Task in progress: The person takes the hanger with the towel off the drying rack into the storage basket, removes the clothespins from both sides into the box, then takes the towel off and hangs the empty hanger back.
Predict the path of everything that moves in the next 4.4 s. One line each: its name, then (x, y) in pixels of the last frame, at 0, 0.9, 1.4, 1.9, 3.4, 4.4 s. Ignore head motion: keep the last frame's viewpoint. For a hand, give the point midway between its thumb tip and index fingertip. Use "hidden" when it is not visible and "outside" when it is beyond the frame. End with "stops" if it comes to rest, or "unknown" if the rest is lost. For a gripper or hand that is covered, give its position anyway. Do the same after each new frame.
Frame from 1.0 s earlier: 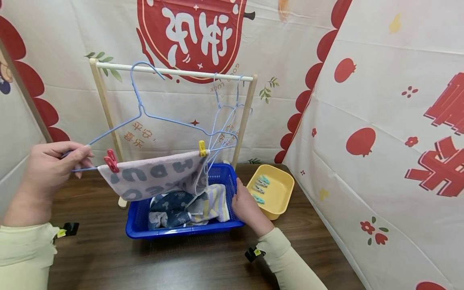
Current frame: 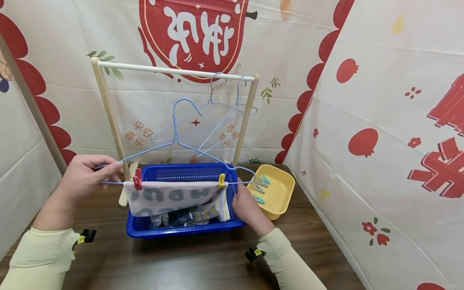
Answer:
blue wire hanger: (177, 149) (186, 158) (187, 158) stops
pink towel with gray letters: (174, 197) (181, 204) stops
red clothespin: (138, 179) (153, 185) stops
left hand: (128, 169) (145, 179) (146, 180) stops
right hand: (244, 185) (244, 185) (247, 185) (243, 181) (233, 181) (239, 179)

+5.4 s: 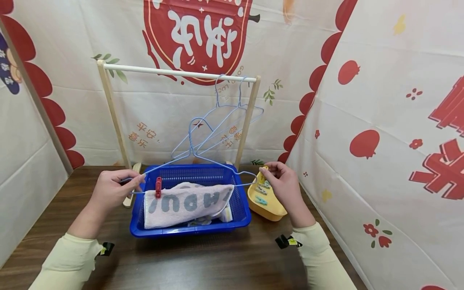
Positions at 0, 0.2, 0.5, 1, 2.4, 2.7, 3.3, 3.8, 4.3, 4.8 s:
yellow clothespin: (263, 171) (266, 171) (269, 171) (273, 173) hidden hidden hidden hidden hidden hidden
right hand: (270, 168) (272, 169) (275, 170) (279, 175) (284, 177) (284, 177) (283, 182) (284, 175) (271, 154) (246, 155)

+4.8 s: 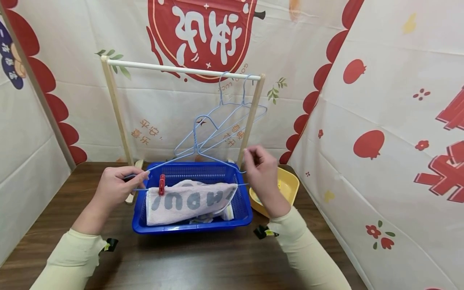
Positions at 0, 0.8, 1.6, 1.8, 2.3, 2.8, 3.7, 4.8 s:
pink towel with gray letters: (188, 202) (182, 206) (181, 208) (181, 208) (180, 209) (180, 208) (182, 205) (186, 202)
red clothespin: (162, 184) (162, 184) (162, 185) (162, 185) (162, 187) (163, 185) (178, 173) (228, 171)
right hand: (249, 154) (173, 179) (167, 182) (166, 182) (166, 182) (168, 179) (178, 174) (230, 173)

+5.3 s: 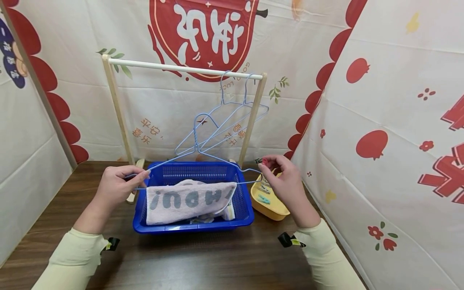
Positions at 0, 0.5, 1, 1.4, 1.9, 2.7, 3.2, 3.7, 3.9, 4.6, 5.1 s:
red clothespin: (264, 163) (277, 167) (281, 174) (279, 180) (278, 188) (279, 192) stops
right hand: (267, 164) (280, 167) (284, 178) (284, 185) (286, 189) (288, 192) (287, 191) (278, 158) (271, 145) (205, 189) (200, 189)

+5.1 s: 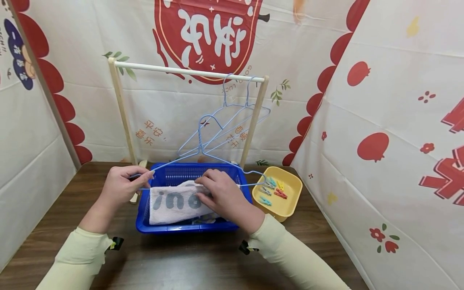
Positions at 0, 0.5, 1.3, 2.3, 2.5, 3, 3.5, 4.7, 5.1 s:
blue wire hanger: (201, 158) (201, 158) (202, 158) (200, 157) (201, 157) (199, 155) (199, 154) (193, 146) (193, 146)
pink towel with gray letters: (188, 202) (188, 202) (186, 188) (198, 176) (201, 179) (204, 170) (208, 157) (216, 181) (216, 195)
right hand: (202, 190) (202, 190) (205, 173) (219, 144) (223, 139) (236, 130) (252, 123) (246, 150) (235, 169)

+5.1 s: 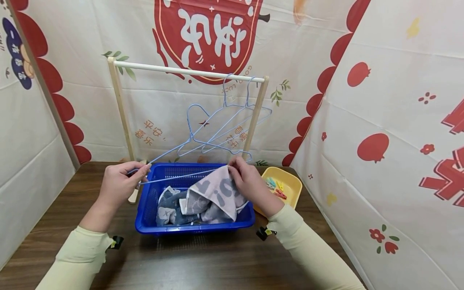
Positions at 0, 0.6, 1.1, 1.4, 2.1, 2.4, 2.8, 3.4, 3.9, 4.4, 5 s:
blue wire hanger: (193, 146) (191, 146) (194, 147) (195, 148) (194, 147) (190, 146) (183, 145) (160, 139) (136, 135) (120, 122) (131, 99)
pink towel with gray letters: (216, 195) (213, 202) (211, 204) (209, 207) (213, 204) stops
left hand: (156, 169) (155, 170) (157, 170) (158, 171) (155, 171) (152, 171) (143, 172) (115, 170) (87, 170) (75, 162) (99, 135)
right hand: (234, 169) (225, 187) (219, 197) (219, 203) (221, 198) (235, 183) (247, 185) stops

